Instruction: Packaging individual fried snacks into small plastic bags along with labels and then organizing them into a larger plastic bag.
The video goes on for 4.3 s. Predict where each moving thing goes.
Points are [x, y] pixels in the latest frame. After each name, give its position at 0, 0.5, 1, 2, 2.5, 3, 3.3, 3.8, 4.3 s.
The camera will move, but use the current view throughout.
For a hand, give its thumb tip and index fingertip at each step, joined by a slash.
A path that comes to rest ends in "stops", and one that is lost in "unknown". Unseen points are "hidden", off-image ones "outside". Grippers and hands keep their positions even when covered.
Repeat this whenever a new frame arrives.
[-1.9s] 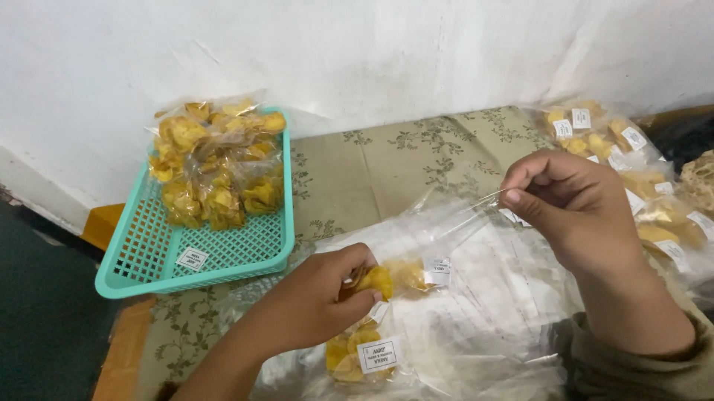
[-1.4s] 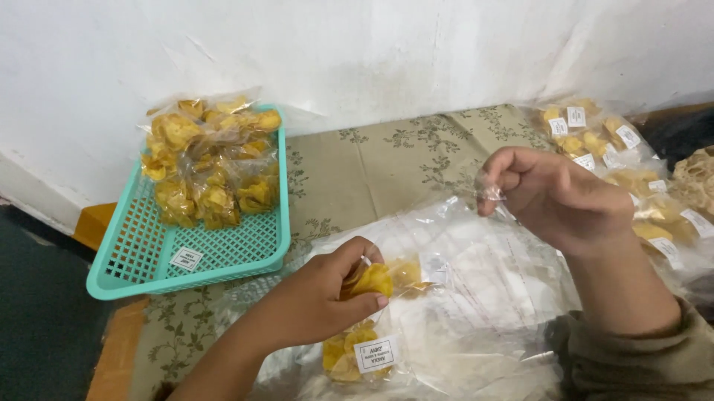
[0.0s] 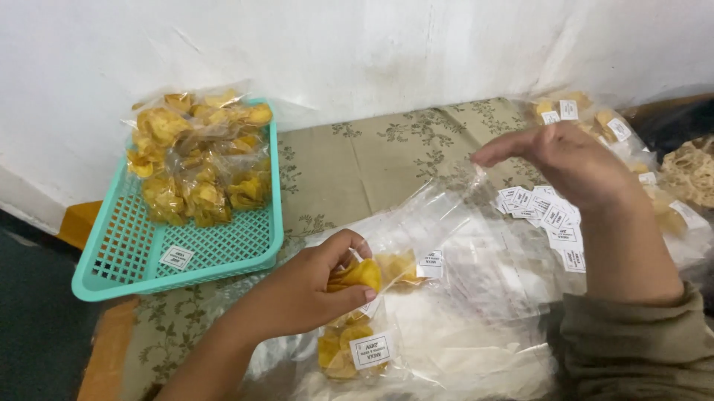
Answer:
white printed paper label: hidden hidden [492, 157] [400, 254] [387, 268] [380, 276] [376, 280] [364, 281] [372, 276]
left hand: [371, 292]/[368, 271] [374, 290]/[372, 268] [374, 288]/[372, 267] [365, 305]/[374, 266] [368, 302]/[377, 263] [355, 294]/[383, 262] [351, 296]/[380, 260] [361, 285]/[379, 258] [370, 278]/[388, 236]
right hand: [499, 143]/[483, 154] [518, 201]/[532, 194] [499, 151]/[499, 145] [420, 240]/[413, 236] [402, 256]/[396, 247] [402, 252]/[398, 250] [402, 263]/[395, 261] [424, 233]/[411, 227] [409, 281]/[398, 227]

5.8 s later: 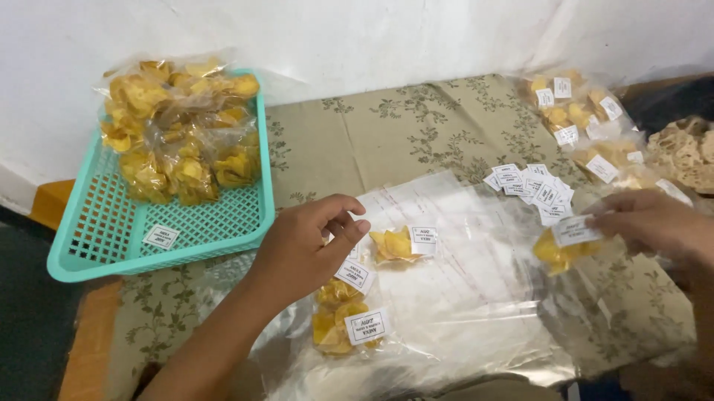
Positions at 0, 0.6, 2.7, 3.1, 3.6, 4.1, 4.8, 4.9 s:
small clear bag of yellow chips: [564, 245] [434, 279] [402, 282] stops
small clear bag of yellow chips: [235, 166] [235, 166] [235, 166] [214, 134] [384, 304] [383, 253] [367, 251] [365, 247]
white printed paper label: [576, 229] [450, 269] [416, 275] stops
left hand: [363, 226]/[363, 218] [390, 280]/[389, 241] [227, 138]/[211, 107] [215, 121]/[212, 129] [392, 224]/[394, 231] [396, 208]/[379, 166] [389, 234]/[340, 238] [390, 230]/[340, 237]
right hand: [591, 222]/[584, 220] [479, 278]/[457, 257] unknown

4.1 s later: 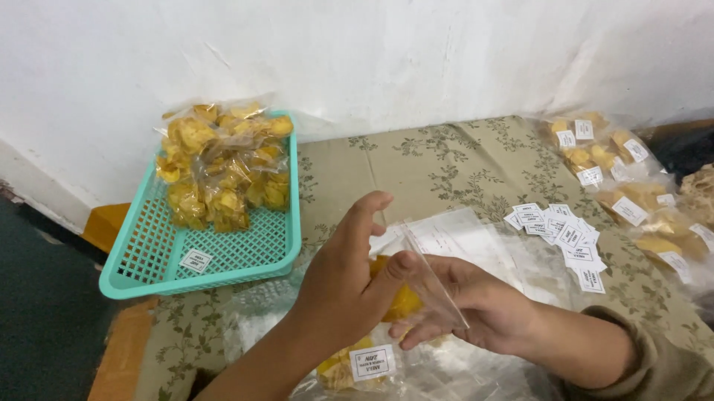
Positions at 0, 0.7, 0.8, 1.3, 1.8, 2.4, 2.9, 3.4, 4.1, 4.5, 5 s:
small clear bag of yellow chips: [399, 292] [383, 289] [382, 285] [378, 274] [373, 274] [367, 261] [372, 269] [371, 267] [377, 269] stops
white printed paper label: hidden hidden hidden hidden hidden hidden hidden [534, 140] [477, 237] [428, 238] [409, 248]
left hand: [411, 251]/[397, 209] [405, 274]/[359, 275] [406, 270]/[359, 274] [403, 272]/[381, 274] [397, 263]/[368, 272] [381, 258]/[383, 238] [385, 263]/[390, 250] [389, 265]/[390, 254] [395, 273]/[391, 259] [389, 267]/[392, 249] [380, 238]/[392, 248]
right hand: [424, 310]/[385, 279] [492, 222]/[490, 208] [497, 223]/[506, 214] [505, 205]/[510, 201] [531, 183]/[526, 179] [527, 225]/[540, 213] [528, 213]/[529, 198] [528, 152]/[537, 143] [500, 256]/[466, 232] [452, 234]/[432, 216] [429, 237]/[421, 236]

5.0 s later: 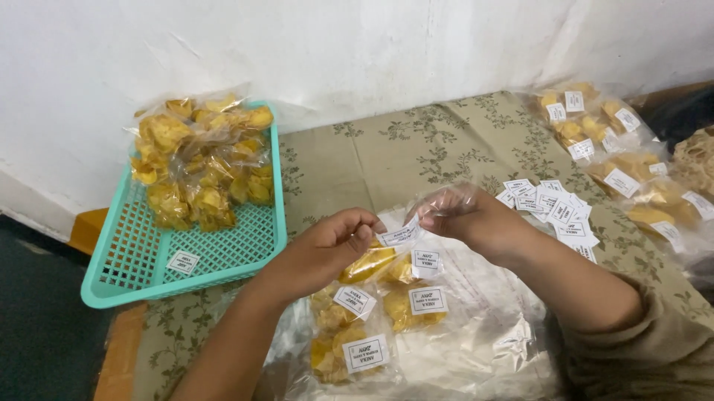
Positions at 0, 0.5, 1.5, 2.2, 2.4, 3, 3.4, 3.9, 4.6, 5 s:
small clear bag of yellow chips: [370, 258] [373, 269] [390, 266] [386, 270] [394, 281] [565, 226] [521, 252] [474, 324] [480, 327] [454, 314]
white printed paper label: [398, 234] [395, 256] [404, 263] [390, 253] [402, 277] [568, 218] [535, 245] [479, 314] [486, 318] [465, 300]
left hand: [366, 227]/[380, 235] [373, 228]/[386, 240] [400, 253]/[391, 222] [395, 242]/[401, 229] [402, 262]/[417, 248] [378, 238]/[388, 225] [400, 278]/[404, 262] [399, 321]/[410, 284] [420, 337]/[417, 261] [421, 336]/[423, 255]
right hand: [418, 222]/[411, 221] [401, 245]/[405, 236] [403, 246]/[396, 225] [440, 245]/[444, 200] [403, 259]/[396, 220] [581, 193]/[577, 210] [564, 254]/[546, 249] [503, 305]/[480, 301] [513, 314]/[490, 306] [491, 282]/[465, 285]

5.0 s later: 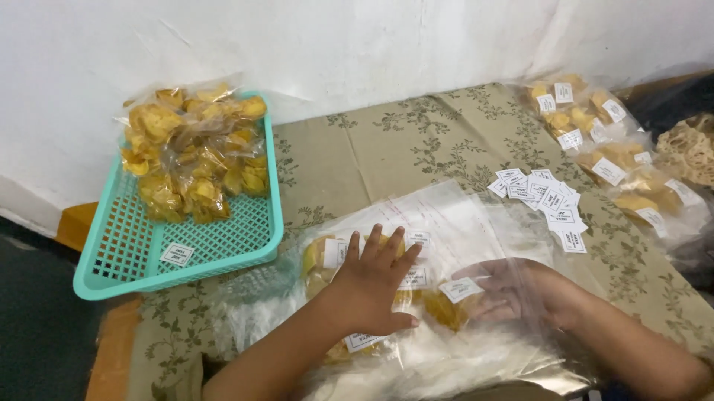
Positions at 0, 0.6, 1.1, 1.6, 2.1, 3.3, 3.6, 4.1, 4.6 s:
small clear bag of yellow chips: [406, 296] [406, 296] [406, 296] [406, 296] [406, 296] [428, 285] [424, 287] [419, 286] hidden
small clear bag of yellow chips: [450, 303] [440, 303] [426, 312] [418, 324] [418, 324] [456, 273] [457, 279] [455, 277] hidden
white printed paper label: [461, 288] [449, 292] [430, 303] [424, 316] [424, 316] hidden hidden hidden hidden
large clear bag of labeled snack packets: [399, 295] [398, 292] [397, 293] [397, 293] [403, 294] [420, 276] [418, 278] [414, 266] [406, 249]
left hand: [417, 325]/[418, 246] [432, 326]/[423, 245] [437, 327]/[427, 247] [440, 328]/[432, 242] [441, 253]/[420, 202] [377, 336]/[361, 327] [375, 354]/[360, 353] [351, 298]/[355, 325] [308, 279]/[326, 271]
right hand: [485, 271]/[459, 275] [458, 290]/[450, 294] [452, 305]/[446, 307] [457, 298]/[441, 297] [513, 288]/[494, 285] [505, 318]/[484, 309] [521, 338]/[501, 338] [530, 292]/[546, 255] [419, 287]/[391, 256]

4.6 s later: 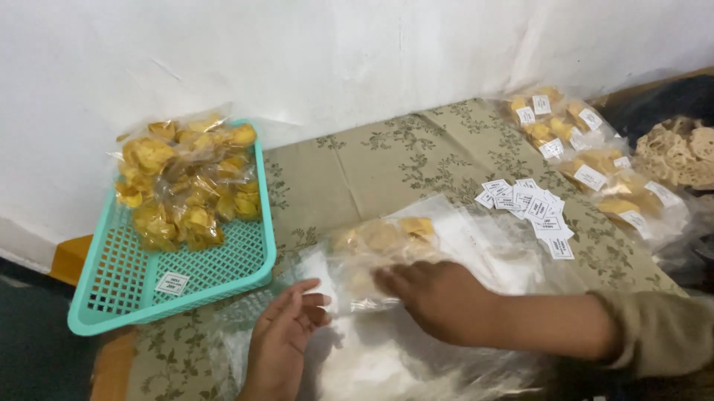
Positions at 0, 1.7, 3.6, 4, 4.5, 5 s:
large clear bag of labeled snack packets: [387, 262] [540, 119] stops
small clear bag of yellow chips: [147, 156] [147, 156] [266, 235] [365, 301] [431, 360] [398, 348]
left hand: [300, 297]/[318, 287] [341, 316]/[343, 288] [213, 226]/[249, 203] [336, 302]/[336, 257] [375, 386]/[428, 304] [415, 353]/[418, 330]
right hand: [408, 298]/[379, 269] [592, 104]/[623, 79] [581, 276]/[515, 275] [419, 306]/[414, 303] [443, 274]/[443, 266] [479, 233]/[467, 236]

